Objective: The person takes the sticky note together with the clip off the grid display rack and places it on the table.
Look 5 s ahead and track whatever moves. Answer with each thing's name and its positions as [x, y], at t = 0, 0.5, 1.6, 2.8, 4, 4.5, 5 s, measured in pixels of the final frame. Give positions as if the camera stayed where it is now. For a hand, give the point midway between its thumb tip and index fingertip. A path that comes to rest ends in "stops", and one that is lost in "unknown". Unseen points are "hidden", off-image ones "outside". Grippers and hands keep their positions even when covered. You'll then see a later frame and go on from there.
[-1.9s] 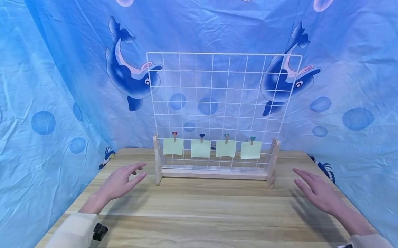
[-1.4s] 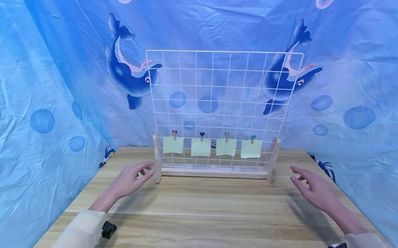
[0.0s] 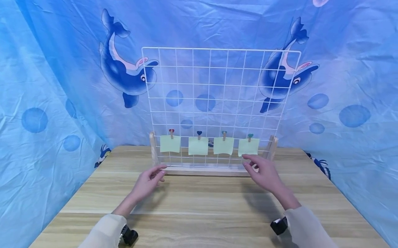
left hand: [161, 170] [160, 164] [156, 155] [157, 148] stops
right hand: [240, 161] [225, 159] [196, 159] [177, 143] [165, 134] [164, 133] [165, 131]

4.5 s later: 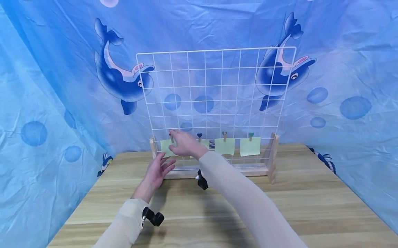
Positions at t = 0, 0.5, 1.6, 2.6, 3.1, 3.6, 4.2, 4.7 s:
light green sticky note: [168, 147] [168, 147] [168, 147] [168, 150] [167, 150] [169, 153] [167, 154] [165, 156]
wooden clip with red heart: [172, 137] [171, 136] [171, 136] [172, 137] [171, 134] [172, 134] [177, 136] [182, 139]
left hand: [160, 153] [160, 155] [163, 156] [163, 156] [163, 157] [163, 159] [160, 162] [156, 164]
right hand: [164, 138] [165, 135] [167, 134] [166, 135] [166, 133] [166, 132] [171, 134] [178, 137]

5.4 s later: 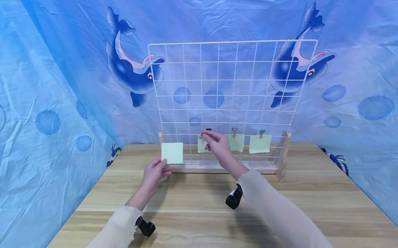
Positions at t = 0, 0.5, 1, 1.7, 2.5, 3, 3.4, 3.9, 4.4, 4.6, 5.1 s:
light green sticky note: [172, 153] [170, 154] [166, 155] [158, 157] [153, 160] [147, 163] [142, 169] [138, 180] [140, 186] stops
wooden clip with red heart: [202, 137] [217, 139] [234, 145] [252, 152] [264, 163] [274, 170] [282, 175] [297, 185] [303, 191] [304, 192] [305, 195]
left hand: [163, 161] [160, 162] [156, 163] [145, 164] [141, 168] [135, 171] [130, 177] [123, 188] [123, 192] stops
right hand: [199, 135] [214, 137] [231, 144] [250, 151] [263, 160] [273, 167] [281, 172] [295, 180] [301, 187] [302, 188] [304, 189]

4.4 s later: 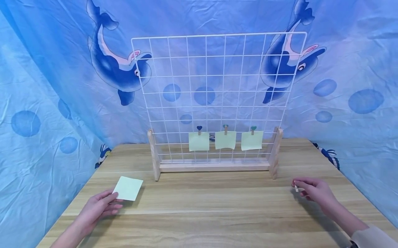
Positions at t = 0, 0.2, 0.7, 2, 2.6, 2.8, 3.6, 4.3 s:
light green sticky note: [127, 188] [128, 189] [128, 191] [122, 197] [122, 201] stops
left hand: [111, 195] [110, 196] [110, 198] [103, 196] [104, 193] [107, 191] [125, 185] [145, 176]
right hand: [293, 182] [294, 184] [296, 185] [301, 188] [301, 185] [299, 184] [287, 180] [271, 175]

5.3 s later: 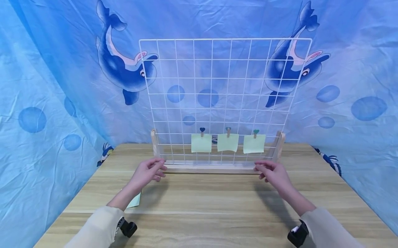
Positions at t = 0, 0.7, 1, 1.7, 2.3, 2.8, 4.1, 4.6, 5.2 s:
left hand: [160, 162] [170, 154] [175, 152] [186, 147] [188, 146] [190, 143] [191, 151] stops
right hand: [254, 165] [240, 153] [230, 149] [211, 139] [199, 131] stops

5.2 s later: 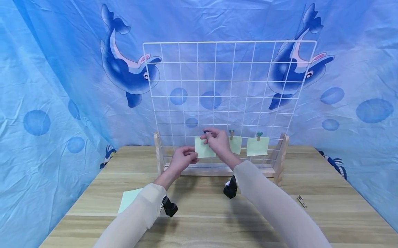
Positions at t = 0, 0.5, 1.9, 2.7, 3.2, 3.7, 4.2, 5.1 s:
light green sticky note: [205, 147] [203, 149] [190, 163] [179, 171] [174, 177] [173, 186] [171, 192] [166, 196]
wooden clip with dark blue heart: [206, 134] [207, 133] [226, 153] [253, 167] [263, 178] [271, 190] [276, 196] [280, 200]
left hand: [194, 153] [191, 155] [176, 169] [164, 178] [160, 184] [158, 191] [156, 196] [151, 202]
right hand: [201, 132] [202, 130] [221, 152] [249, 166] [259, 178] [267, 191] [272, 198] [278, 201]

